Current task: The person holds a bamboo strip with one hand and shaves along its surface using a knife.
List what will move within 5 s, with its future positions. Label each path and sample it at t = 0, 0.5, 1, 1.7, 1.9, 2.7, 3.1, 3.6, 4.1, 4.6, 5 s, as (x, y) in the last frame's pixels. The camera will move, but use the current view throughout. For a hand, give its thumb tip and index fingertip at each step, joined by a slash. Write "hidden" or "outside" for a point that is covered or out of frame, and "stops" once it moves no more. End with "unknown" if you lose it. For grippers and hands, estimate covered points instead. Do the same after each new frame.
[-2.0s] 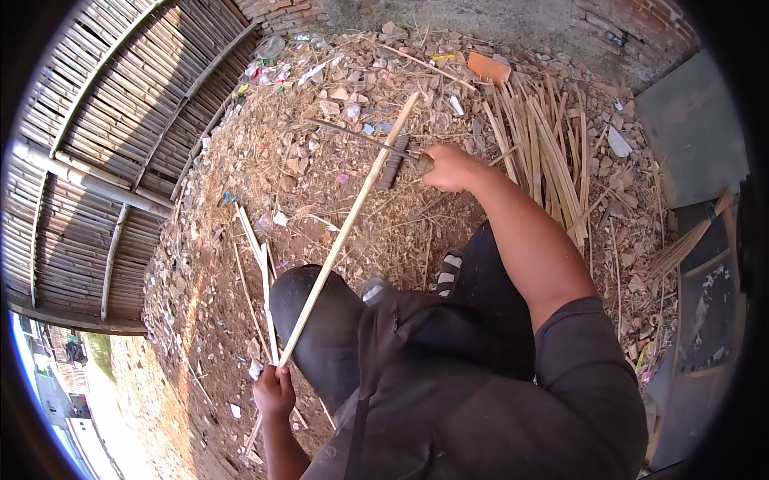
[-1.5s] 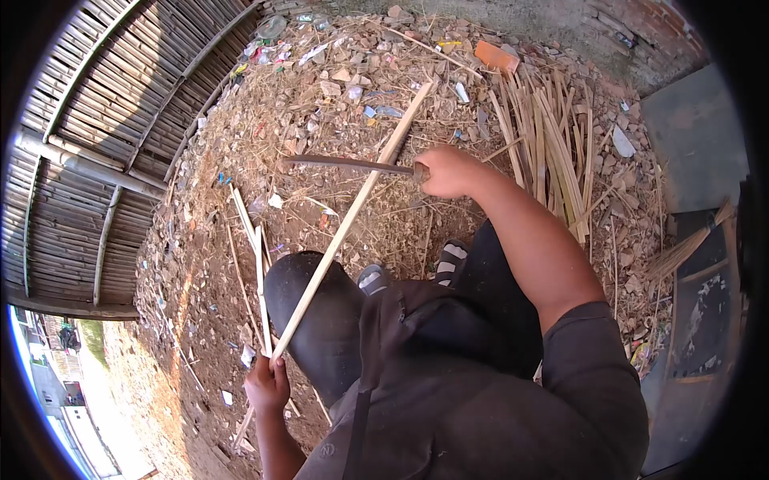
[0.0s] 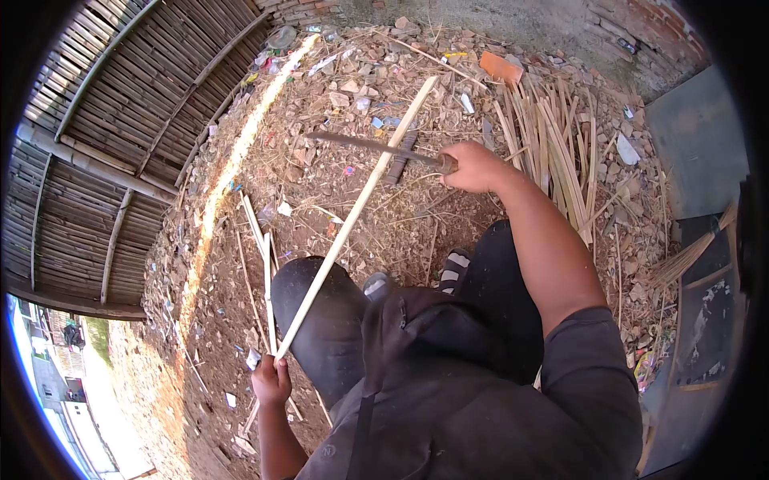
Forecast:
long bamboo strip: (351, 220) (348, 216) (361, 224) (375, 222) (377, 223) (369, 207) (375, 202) (367, 197) (360, 203) stops
long-bladed knife: (384, 148) (424, 101) (420, 91) (397, 121) (404, 113) (364, 176) (379, 145) (377, 150) (359, 194) (354, 219) (357, 191)
left hand: (283, 357)/(276, 368) (276, 359)/(273, 369) (307, 336)/(290, 343) (313, 342)/(297, 347) (315, 348)/(298, 347) (301, 364)/(289, 375) (304, 356)/(293, 370) stops
right hand: (449, 180)/(446, 170) (459, 153)/(466, 147) (432, 160)/(434, 158) (424, 182)/(416, 174) (421, 175)/(410, 164) (416, 206)/(418, 181) (433, 179)/(437, 170) (430, 182)/(433, 172) (421, 205)/(419, 194) (418, 217)/(415, 205) (414, 211)/(419, 197)

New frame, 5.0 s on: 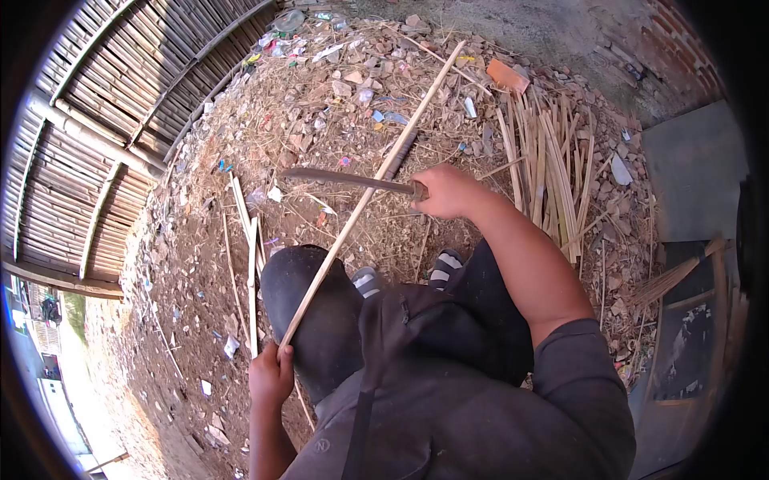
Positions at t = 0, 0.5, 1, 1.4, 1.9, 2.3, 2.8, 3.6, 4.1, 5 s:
long bamboo strip: (367, 197) (379, 207) (376, 197) (366, 187) (369, 195) (370, 195) (369, 190) (368, 195) stops
long-bladed knife: (363, 181) (359, 220) (356, 207) (354, 198) (358, 221) (356, 212) (361, 215) (371, 162) (368, 183) (372, 168)

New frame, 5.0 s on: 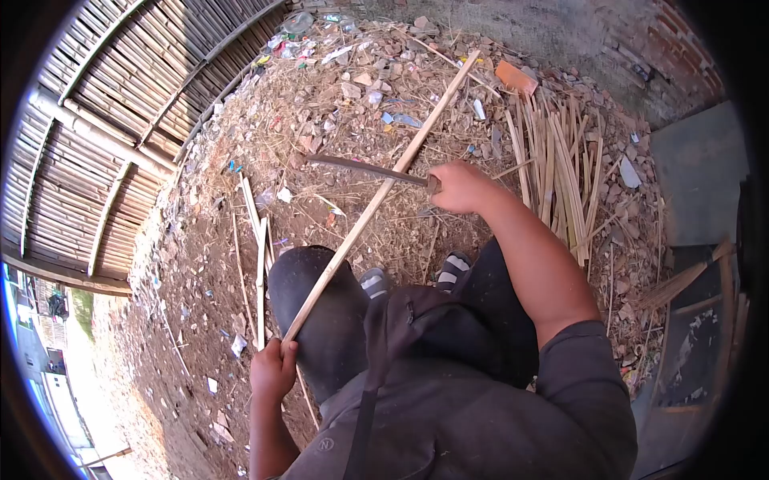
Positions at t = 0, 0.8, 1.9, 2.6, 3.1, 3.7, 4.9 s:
long bamboo strip: (377, 199) (374, 195) (374, 187) (378, 190) (374, 192) (362, 181) (370, 200)
long-bladed knife: (380, 170) (395, 134) (386, 147) (381, 154) (389, 144) (370, 167) (382, 155)
right hand: (436, 199)/(438, 189) (442, 172)/(444, 164) (440, 188)/(440, 176) (439, 193)/(438, 183) (435, 184)/(441, 173) (427, 207)/(431, 192) (431, 193)/(432, 184)

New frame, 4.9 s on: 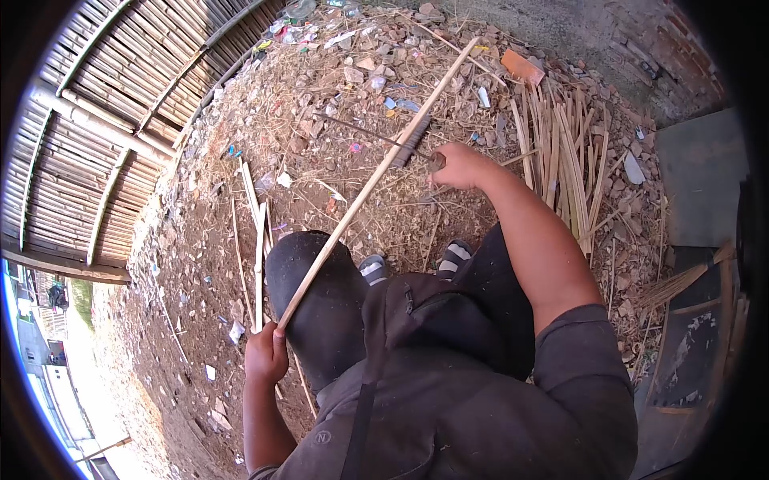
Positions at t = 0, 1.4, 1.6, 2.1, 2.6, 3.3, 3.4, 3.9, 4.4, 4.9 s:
long bamboo strip: (371, 185) (380, 172) (380, 170) (381, 171) (378, 164) (371, 168) (371, 169) (376, 179) stops
long-bladed knife: (384, 139) (392, 120) (359, 194) (362, 188) (377, 159) (370, 146) (372, 142) (367, 164) (357, 183) (359, 203)
right hand: (434, 179)/(435, 170) (436, 168)/(443, 155) (427, 201)/(427, 185) (427, 207)/(431, 188) (434, 188)/(439, 166) (425, 178)/(425, 166) (428, 176)/(430, 164) (429, 190)/(427, 180) (425, 200)/(422, 186) (425, 206)/(424, 192)

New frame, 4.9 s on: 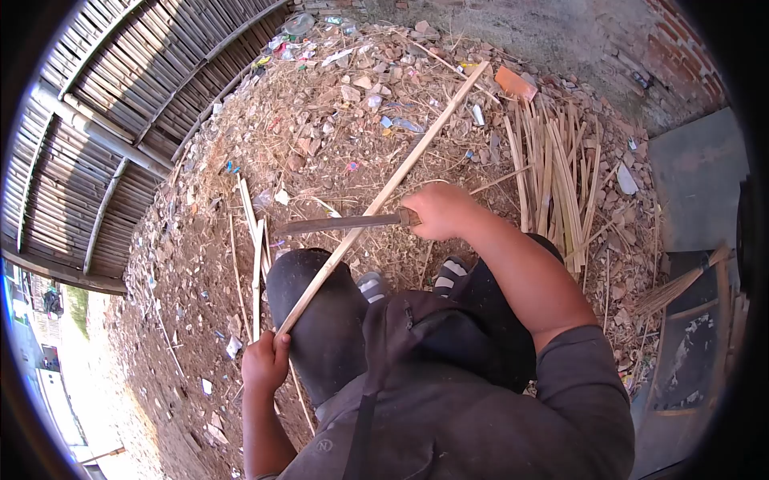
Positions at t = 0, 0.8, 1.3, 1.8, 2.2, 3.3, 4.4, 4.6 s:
long bamboo strip: (379, 200) (362, 199) (367, 195) (371, 193) (373, 195) (362, 195) stops
long-bladed knife: (358, 222) (360, 192) (351, 209) (357, 219) (374, 176) (372, 158) (355, 201) (370, 167)
right hand: (421, 224)/(420, 211) (422, 216)/(420, 203) (419, 221)/(416, 210) (418, 228)/(422, 214) (425, 206)/(431, 194) (428, 193)/(426, 180) (420, 219)/(422, 205) (421, 202)/(428, 192)

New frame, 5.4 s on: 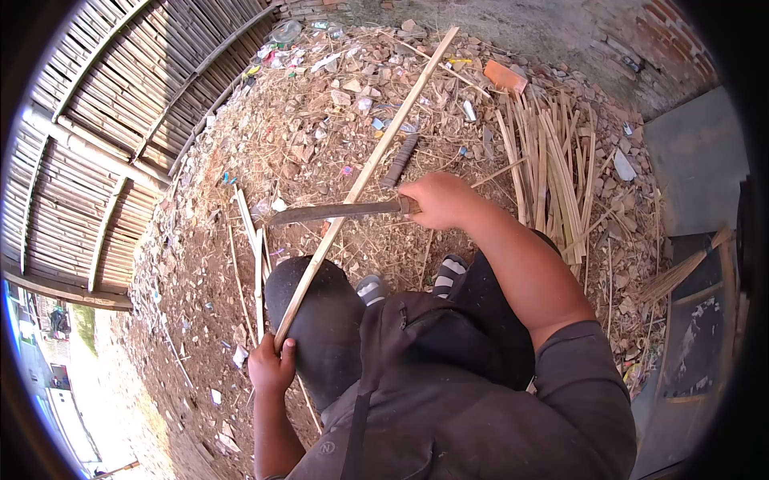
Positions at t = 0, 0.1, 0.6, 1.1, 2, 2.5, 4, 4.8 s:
long bamboo strip: (358, 186) (359, 185) (361, 187) (356, 182) (363, 190) (358, 191) (349, 196) (351, 202)
long-bladed knife: (351, 210) (358, 185) (366, 169) (372, 151) (371, 161) (365, 165) (354, 181) (351, 187)
right hand: (414, 218)/(412, 202) (419, 210)/(420, 196) (419, 203)/(426, 191) (417, 189)/(424, 177) (418, 197)/(421, 186) (413, 197)/(420, 189) (407, 209)/(417, 197) (405, 214)/(413, 204)

